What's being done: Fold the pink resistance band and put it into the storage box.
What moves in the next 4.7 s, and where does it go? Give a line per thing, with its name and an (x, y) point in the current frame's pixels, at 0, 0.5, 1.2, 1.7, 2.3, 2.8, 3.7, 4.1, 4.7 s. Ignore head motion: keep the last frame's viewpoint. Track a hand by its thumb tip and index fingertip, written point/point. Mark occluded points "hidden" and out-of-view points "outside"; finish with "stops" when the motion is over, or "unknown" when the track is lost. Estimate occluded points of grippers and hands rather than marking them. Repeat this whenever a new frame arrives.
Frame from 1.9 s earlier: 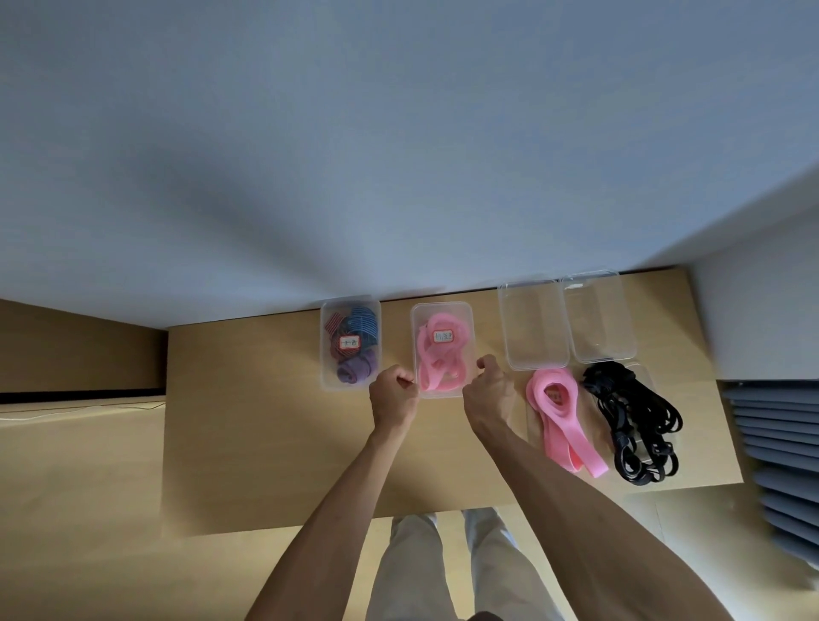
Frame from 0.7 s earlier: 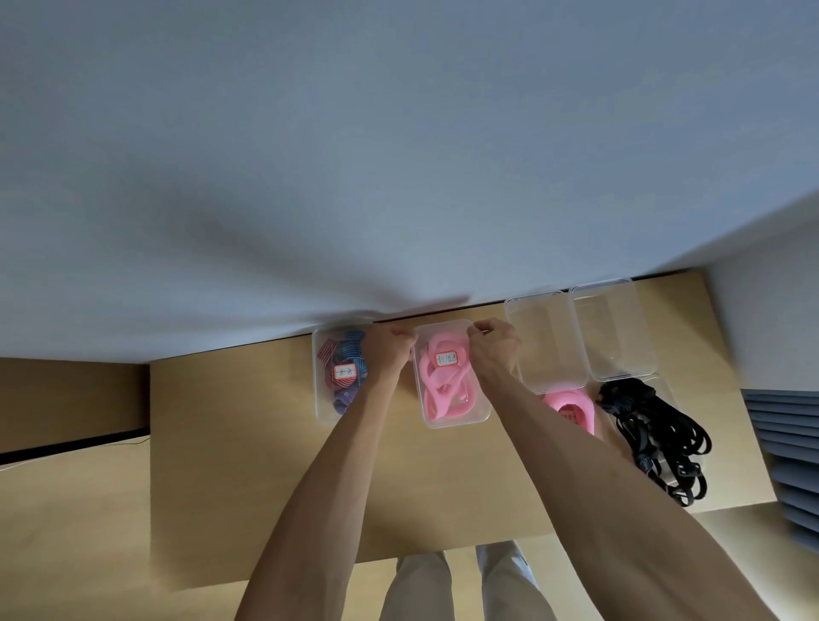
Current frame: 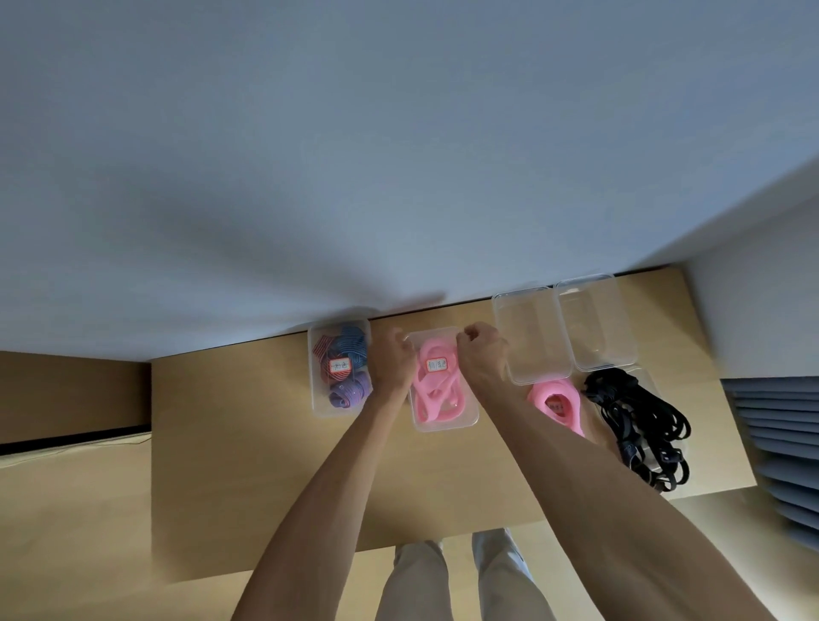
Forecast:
lidded clear box of pink bands: (442, 379) (436, 363) stops
pink figure-eight resistance band: (559, 410) (559, 410) (559, 410) (571, 430) (616, 446) (730, 468) (719, 526) (618, 468) (654, 424)
left hand: (402, 342)/(407, 342) (433, 388)/(424, 341) (501, 393)/(504, 395) (552, 414)/(547, 406) (628, 461)/(624, 443) (710, 454)/(748, 427) (669, 557)/(703, 521) (514, 451)/(491, 410) (641, 414)/(630, 400)
right hand: (466, 337)/(466, 333) (456, 384)/(443, 345) (563, 397)/(554, 389) (583, 427)/(584, 409) (629, 409)/(621, 415) (788, 398)/(746, 387) outside/(730, 484) (771, 449)/(723, 467) (768, 391)/(746, 440)

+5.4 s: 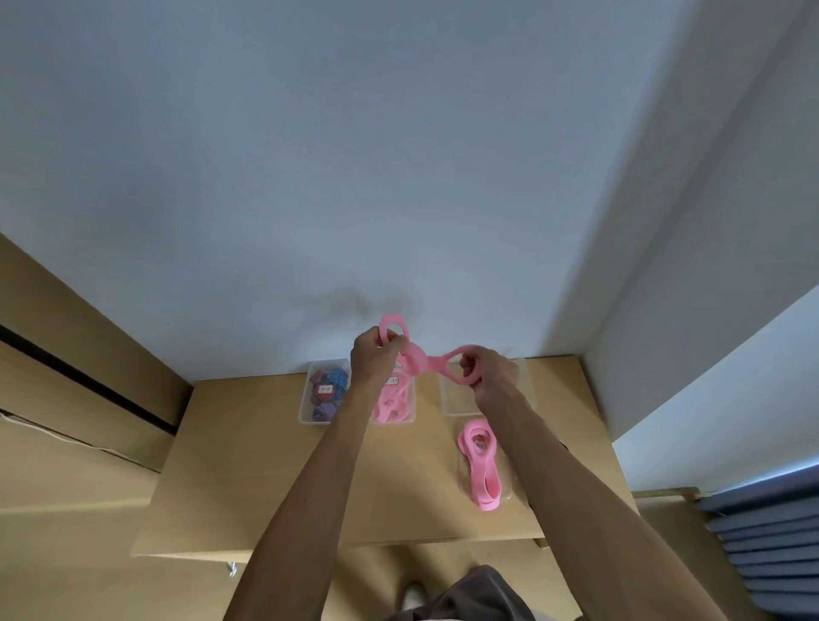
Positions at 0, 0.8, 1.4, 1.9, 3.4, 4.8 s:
pink figure-eight resistance band: (417, 359) (430, 333) (423, 341) (435, 331) (446, 363) (456, 390)
left hand: (400, 343)/(398, 349) (419, 326)/(430, 329) (412, 338)/(415, 335) (437, 314)/(432, 335) (450, 358)/(448, 355) (451, 379)/(451, 363)
right hand: (463, 361)/(465, 356) (440, 320)/(447, 308) (433, 318)/(429, 339) (444, 314)/(441, 340) (462, 346)/(475, 333) (469, 377)/(468, 380)

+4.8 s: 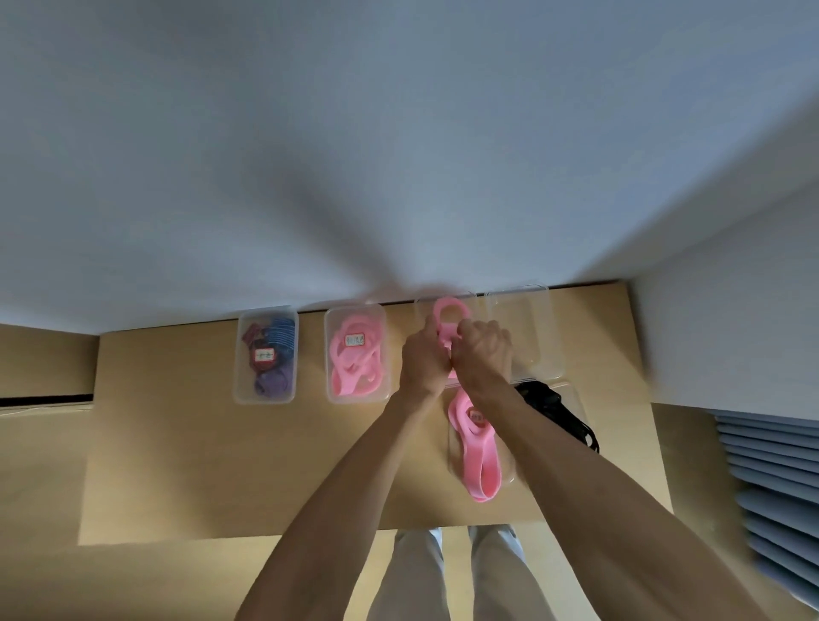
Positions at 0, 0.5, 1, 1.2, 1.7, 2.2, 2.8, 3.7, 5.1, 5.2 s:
pink figure-eight resistance band: (476, 444) (476, 444) (476, 444) (476, 444) (473, 434) (482, 444) (456, 430) (218, 472) (317, 412) (321, 400)
left hand: (440, 345)/(440, 316) (448, 356)/(444, 319) (442, 343)/(440, 322) (421, 361)/(427, 356) (464, 422)/(460, 413) (473, 417)/(479, 422) (440, 478)/(456, 476) (195, 451)/(188, 445) (271, 422)/(274, 425) (272, 420)/(276, 409)
right hand: (466, 341)/(465, 344) (450, 346)/(452, 323) (456, 356)/(459, 324) (480, 380)/(471, 361) (493, 441)/(495, 427) (507, 428)/(502, 433) (521, 418)/(508, 399) (180, 460)/(213, 524) (390, 404)/(393, 393) (389, 415)/(372, 422)

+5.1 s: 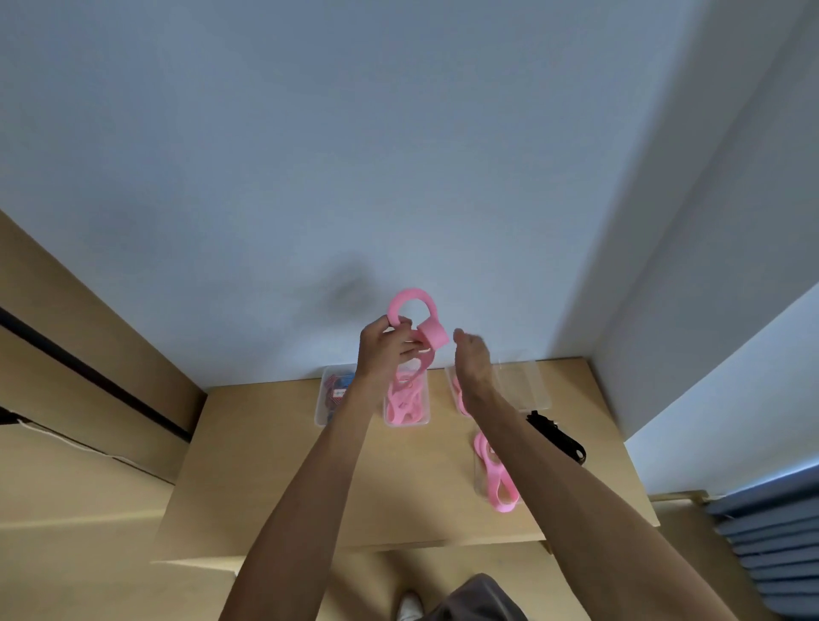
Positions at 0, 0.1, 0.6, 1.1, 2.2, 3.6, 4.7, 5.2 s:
pink figure-eight resistance band: (425, 333) (429, 324) (406, 325) (419, 334) (423, 319) (454, 401) (471, 385) (475, 387)
left hand: (408, 330)/(411, 329) (411, 325)/(413, 320) (374, 326)/(371, 321) (409, 334)/(414, 331) (395, 329)/(401, 316) (445, 390)/(433, 374) (463, 378)/(464, 383) (473, 381)/(476, 371)
right hand: (456, 335)/(454, 342) (454, 349)/(443, 360) (445, 373)/(449, 376) (420, 317)/(434, 314) (458, 314)/(442, 321) (456, 393)/(471, 388) (486, 377)/(484, 384) (494, 395)/(490, 379)

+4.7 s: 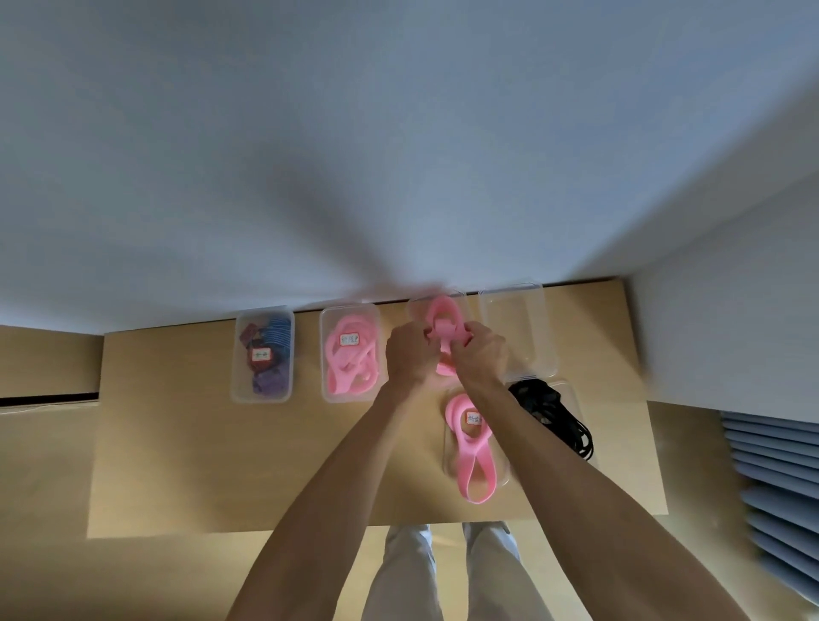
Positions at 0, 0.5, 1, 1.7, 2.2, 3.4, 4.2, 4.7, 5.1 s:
pink figure-eight resistance band: (445, 333) (451, 335) (444, 346) (442, 343) (452, 345) (435, 363) stops
pink figure-eight resistance band: (471, 447) (471, 447) (471, 447) (471, 447) (471, 447) (456, 416) (386, 350) (343, 369) (365, 386)
left hand: (429, 337)/(431, 345) (443, 344)/(450, 327) (441, 343)/(444, 326) (440, 343)/(447, 325) (439, 339)/(446, 337) (455, 436)/(457, 435) (352, 410)/(366, 393) (321, 407)/(300, 398) (239, 456)/(207, 436)
right hand: (464, 333)/(461, 342) (474, 361)/(470, 337) (459, 357)/(457, 334) (461, 354)/(456, 332) (483, 365)/(474, 347) (472, 420)/(473, 414) (366, 371)/(359, 391) (356, 385)/(359, 426) (464, 385)/(434, 383)

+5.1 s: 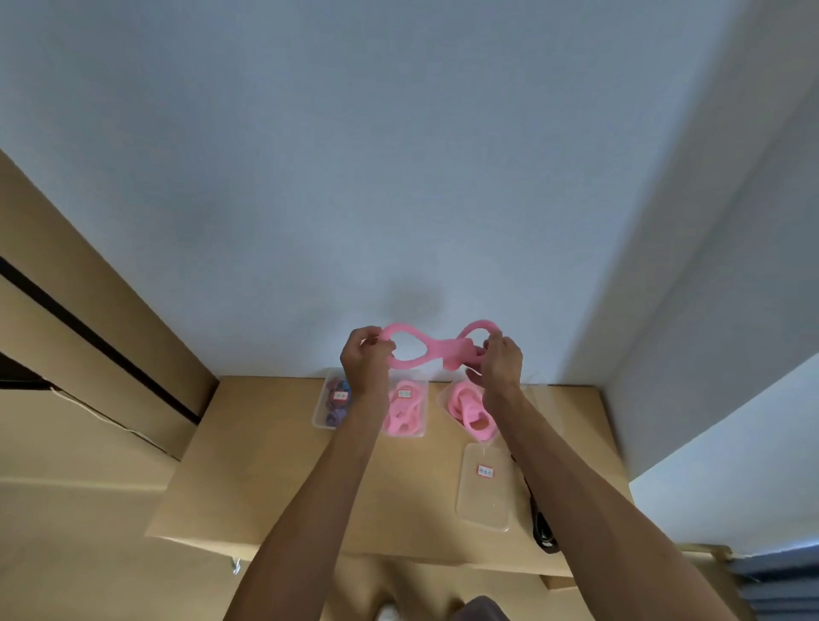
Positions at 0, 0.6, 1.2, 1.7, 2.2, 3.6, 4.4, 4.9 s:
pink figure-eight resistance band: (445, 348) (397, 343) (406, 348) (412, 351) (404, 335) (418, 353) (406, 375) (449, 406)
left hand: (393, 352)/(387, 334) (404, 344)/(400, 346) (395, 349)/(384, 340) (417, 362)/(412, 357) (395, 345)/(411, 348) (387, 363)/(389, 359) (412, 364)/(403, 348) (436, 396)/(440, 409)
right hand: (494, 343)/(480, 346) (414, 307)/(398, 333) (442, 379)/(439, 368) (426, 335)/(414, 355) (407, 321)/(408, 354) (459, 348)/(449, 355) (409, 371)/(424, 360) (465, 415)/(458, 404)

